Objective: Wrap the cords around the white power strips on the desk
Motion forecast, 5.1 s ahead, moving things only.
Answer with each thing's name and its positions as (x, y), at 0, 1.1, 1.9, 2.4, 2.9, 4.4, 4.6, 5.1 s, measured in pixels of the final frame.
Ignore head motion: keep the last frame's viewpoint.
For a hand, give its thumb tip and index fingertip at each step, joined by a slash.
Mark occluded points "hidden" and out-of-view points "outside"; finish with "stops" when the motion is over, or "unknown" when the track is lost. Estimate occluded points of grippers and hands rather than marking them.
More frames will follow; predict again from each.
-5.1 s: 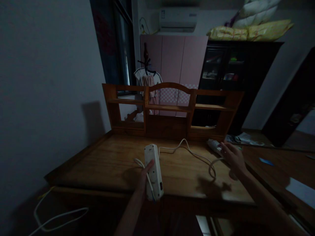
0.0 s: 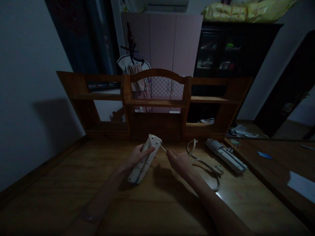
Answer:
white power strip with cord: (145, 159) (146, 155) (161, 171) (150, 152) (144, 157) (154, 163) (156, 169) (161, 174)
left hand: (154, 147)/(154, 148) (151, 156)/(159, 144) (168, 176)/(169, 157) (156, 154)/(151, 142) (148, 143)/(147, 140) (167, 168)/(165, 155) (171, 178)/(171, 166) (171, 188)/(171, 172)
right hand: (169, 156)/(169, 156) (167, 161)/(173, 159) (174, 156)/(178, 154) (169, 151)/(171, 155) (167, 155)/(169, 157) (166, 165)/(173, 163) (170, 161)/(176, 164) (168, 150)/(171, 156)

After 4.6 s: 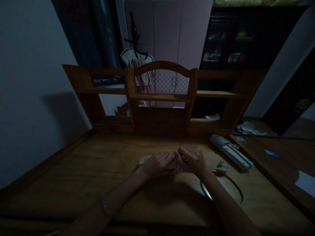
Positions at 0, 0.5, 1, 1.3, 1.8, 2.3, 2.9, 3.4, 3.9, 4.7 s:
white power strip with cord: (160, 162) (165, 167) (164, 154) (158, 143) (152, 153) (135, 125) (94, 86) (145, 139) (153, 152) (157, 162)
left hand: (175, 171)/(175, 159) (174, 181)/(175, 166) (173, 162)/(168, 142) (166, 146)/(158, 132) (156, 136)/(161, 142) (131, 107)/(143, 112) (45, 32)/(104, 56) (149, 120)/(155, 125) (159, 135)/(163, 142) (166, 143)/(170, 149)
right hand: (175, 154)/(180, 158) (173, 143)/(175, 150) unknown

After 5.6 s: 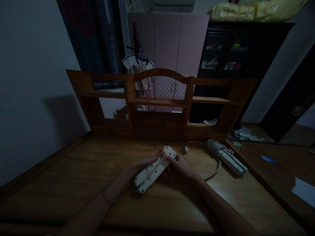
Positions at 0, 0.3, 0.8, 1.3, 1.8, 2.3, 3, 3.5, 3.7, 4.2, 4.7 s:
white power strip with cord: (155, 170) (158, 168) (161, 164) (161, 163) (154, 149) (155, 150) (163, 158) (169, 163) (170, 164) (170, 158) (149, 144)
left hand: (163, 152)/(170, 157) (158, 160)/(169, 155) (163, 169)/(170, 155) (164, 165)/(166, 147) (161, 152)/(157, 132) (154, 153)/(167, 143) (163, 159)/(175, 153) (167, 165)/(179, 160) (167, 169)/(178, 159) (172, 168)/(172, 147) (155, 143)/(148, 135)
right hand: (167, 157)/(166, 158) (169, 155)/(168, 154) (172, 152)/(171, 151) (172, 151)/(170, 149) (175, 153)/(175, 154) (177, 156)/(176, 158) (183, 154)/(185, 150) (183, 156)/(182, 147) (182, 154)/(183, 148) (185, 148)/(182, 142) (187, 145)/(185, 139)

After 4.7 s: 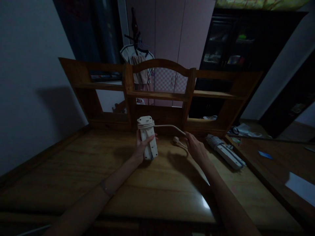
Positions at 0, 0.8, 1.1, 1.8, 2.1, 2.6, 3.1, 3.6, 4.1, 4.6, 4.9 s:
white power strip with cord: (148, 138) (151, 141) (150, 140) (145, 141) (146, 140) (145, 141) (144, 142) (144, 142) (153, 150) (156, 156) (153, 151)
left hand: (154, 136)/(147, 129) (157, 139)/(149, 128) (155, 139)/(147, 127) (150, 138)/(143, 131) (151, 137)/(144, 130) (150, 138)/(144, 131) (150, 139)/(145, 135) (150, 139)/(145, 135) (157, 150)/(160, 148) (155, 160)/(164, 153) (152, 154)/(158, 153)
right hand: (187, 139)/(185, 133) (178, 154)/(174, 151) (182, 148)/(179, 142) (189, 140)/(189, 143) (182, 144)/(183, 147) (188, 139)/(186, 140) (189, 143)/(191, 137) (192, 148)/(193, 140) (203, 147)/(204, 138) (195, 143)/(198, 136) (176, 147)/(174, 141)

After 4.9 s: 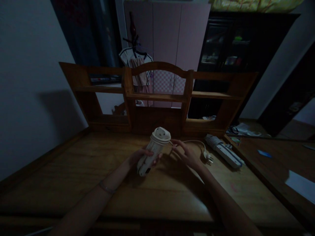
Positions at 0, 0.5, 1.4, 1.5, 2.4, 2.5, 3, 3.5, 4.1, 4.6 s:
white power strip with cord: (153, 151) (156, 147) (156, 150) (158, 154) (159, 171) (160, 164) (158, 151) (156, 148) (157, 148) (159, 148)
left hand: (152, 154)/(158, 153) (159, 146)/(162, 142) (162, 150)/(163, 141) (165, 155)/(166, 143) (161, 180)/(173, 163) (163, 172)/(172, 153) (163, 148)/(165, 142) (161, 145)/(162, 143) (163, 146)/(158, 139) (165, 148)/(161, 138)
right hand: (176, 148)/(173, 142) (176, 145)/(174, 147) (181, 150)/(181, 145) (180, 151)/(179, 146) (173, 149)/(177, 155) (176, 146)/(178, 152) (175, 148)/(174, 154) (181, 151)/(180, 152) (181, 148)/(180, 149) (179, 149)/(177, 141)

